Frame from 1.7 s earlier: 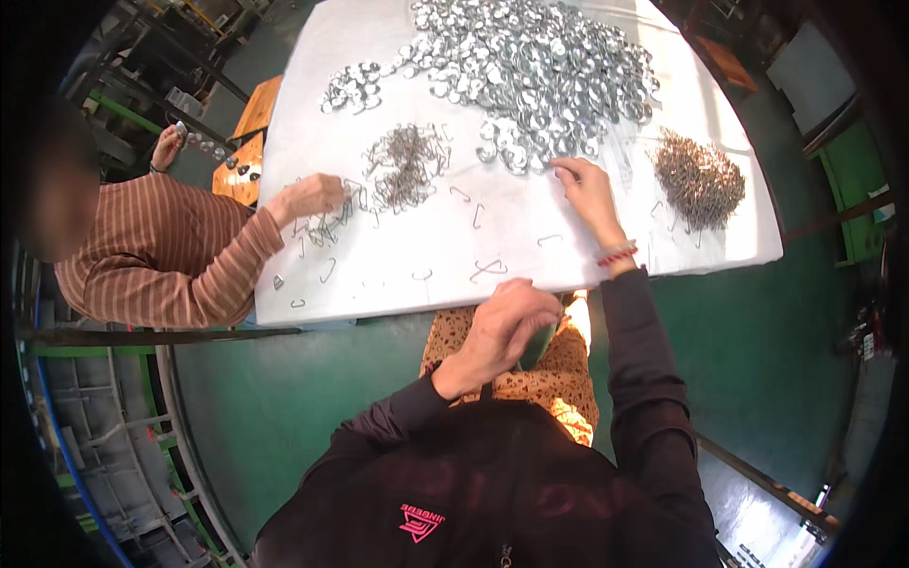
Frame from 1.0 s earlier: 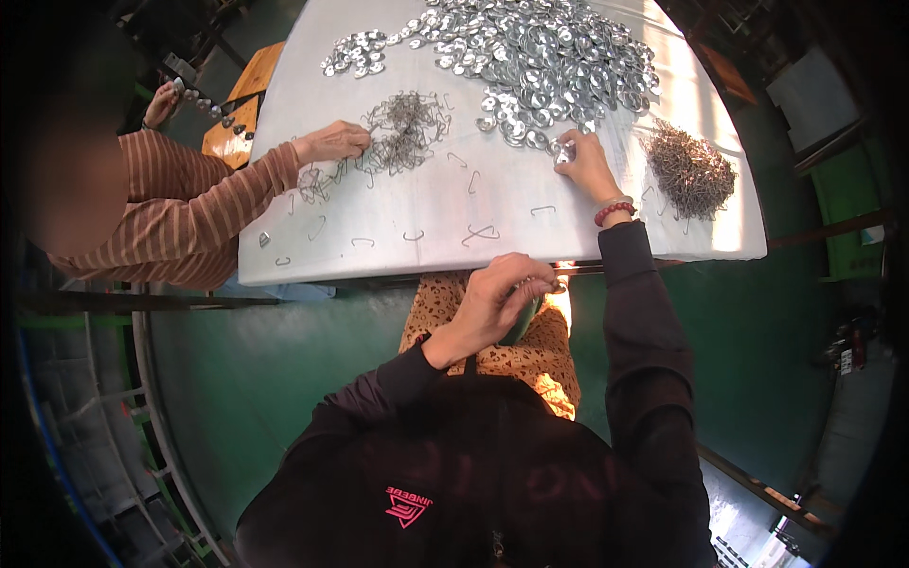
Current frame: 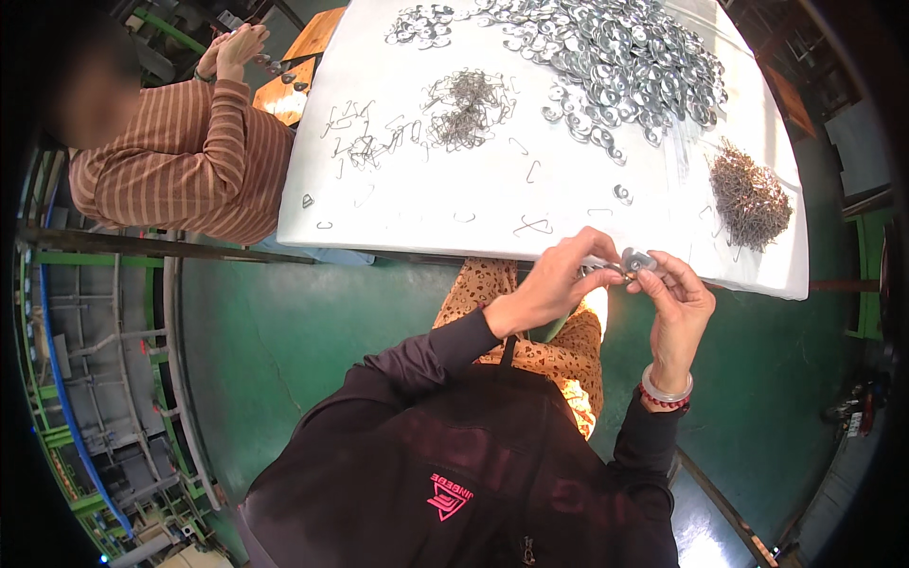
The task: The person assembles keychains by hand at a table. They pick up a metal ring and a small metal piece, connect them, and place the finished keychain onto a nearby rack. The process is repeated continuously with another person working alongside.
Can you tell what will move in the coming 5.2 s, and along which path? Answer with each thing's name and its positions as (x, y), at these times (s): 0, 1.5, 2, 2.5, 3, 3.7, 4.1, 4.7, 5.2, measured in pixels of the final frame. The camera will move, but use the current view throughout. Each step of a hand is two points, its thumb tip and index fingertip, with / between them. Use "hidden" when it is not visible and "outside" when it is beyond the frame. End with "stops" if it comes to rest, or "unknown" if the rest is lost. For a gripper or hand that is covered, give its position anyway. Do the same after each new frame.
chain of linked metal discs and hooks: (614, 270) (624, 266) (612, 262) (607, 266) (596, 274) (623, 273) (618, 275) (603, 276) (617, 269)
silver metal disc: (622, 193) (622, 193) (619, 219) (627, 255) (623, 265) (627, 267) hidden hidden hidden
silver metal disc: hidden hidden hidden hidden hidden hidden hidden (617, 183) (634, 251)
bent wire hook: hidden hidden (527, 146) (524, 147) (522, 148) (630, 260) (635, 268) hidden hidden
left hand: (609, 268)/(609, 245) (612, 267)/(615, 258) (603, 260)/(601, 250) (606, 272)/(603, 252) (511, 142)/(512, 138) (615, 265)/(614, 253) (607, 271)/(612, 268) (597, 275)/(601, 266) (608, 272)/(604, 262)
right hand: (642, 273)/(648, 251) (646, 239)/(646, 225) (630, 220)/(633, 196) (635, 266)/(641, 247) (629, 275)/(632, 257) (634, 276)/(655, 249) (660, 254)/(668, 230) (623, 190)/(624, 168) (637, 261)/(648, 237)

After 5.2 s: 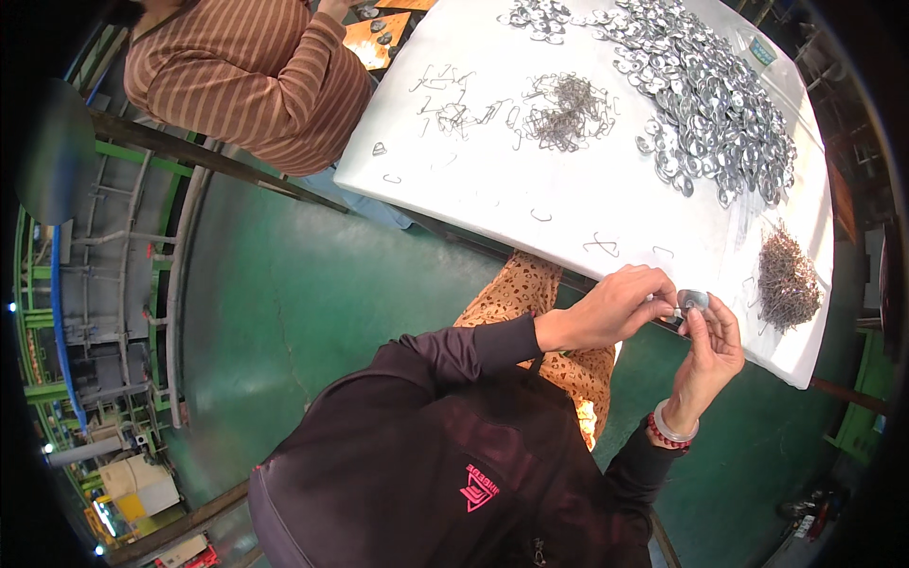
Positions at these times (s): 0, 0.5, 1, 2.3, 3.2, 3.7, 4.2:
chain of linked metal discs and hooks: (673, 312) (629, 296) (641, 308) (673, 314) (673, 312) (670, 308) (640, 303)
silver metal disc: (692, 301) (671, 305) (672, 310) hidden hidden hidden hidden
silver metal disc: hidden hidden hidden (688, 188) (667, 220) (688, 295) (681, 302)
left hand: (665, 313)/(665, 303) (565, 178)/(572, 166) (523, 122)/(525, 119) (662, 312)/(670, 308) (670, 305)/(675, 298) (666, 303)/(667, 286) (523, 139)/(510, 138)
right hand: (692, 310)/(707, 292) (672, 316)/(685, 298) (675, 323)/(686, 305) (697, 198)/(696, 198) (669, 225)/(673, 214) (694, 302)/(702, 286) (688, 314)/(692, 304)

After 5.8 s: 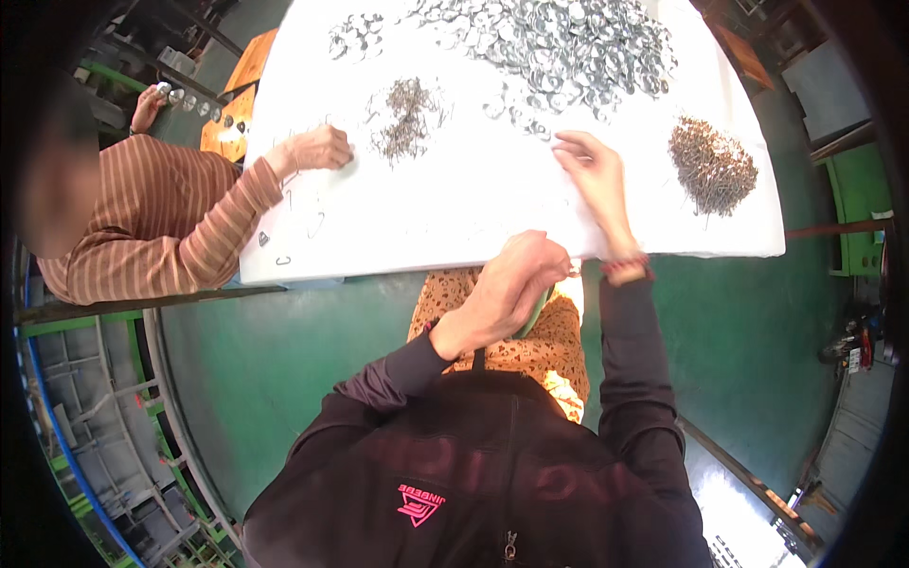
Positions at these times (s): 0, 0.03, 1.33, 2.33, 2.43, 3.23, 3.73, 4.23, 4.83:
chain of linked metal discs and hooks: (571, 270) (574, 272) (549, 272) (557, 292) (556, 295) (574, 273) (565, 273) (552, 279) (555, 254)
silver metal disc: (543, 133) (543, 133) (585, 255) (588, 269) (589, 270) (581, 262) hidden hidden hidden
silver metal disc: hidden hidden hidden hidden hidden hidden hidden (528, 135) (575, 235)
left hand: (555, 271)/(563, 270) (557, 273)/(564, 272) (407, 166)/(399, 175) (571, 277)/(572, 273) (573, 274)/(571, 268) (568, 258)/(568, 248) (546, 274)/(552, 266) (538, 282)/(541, 278) (555, 255)/(549, 237)
right hand: (564, 158)/(564, 141) (552, 145)/(554, 127) (596, 266)/(604, 245) (592, 282)/(597, 258) (594, 282)/(601, 258) (584, 274)/(591, 254) (554, 144)/(554, 129) (526, 149)/(524, 140) (585, 239)/(587, 207)

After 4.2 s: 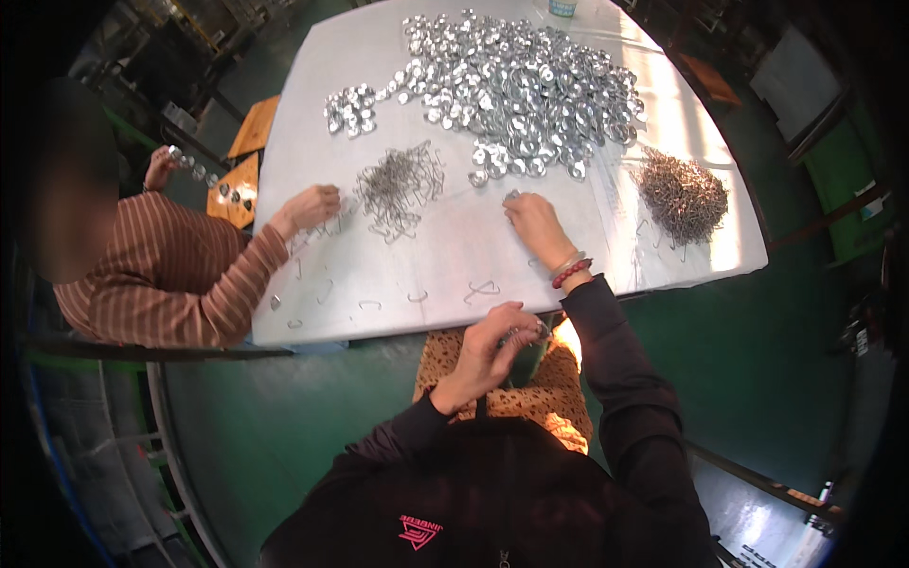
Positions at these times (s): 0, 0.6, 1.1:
chain of linked metal discs and hooks: (540, 329) (540, 307) (515, 323)
silver metal disc: (511, 199) (556, 289) (549, 295)
left hand: (528, 333)/(530, 330) (540, 308)/(534, 293) (481, 275)/(477, 257)
right hand: (510, 212)/(508, 204) (565, 291)/(565, 262) (557, 301)/(557, 278)

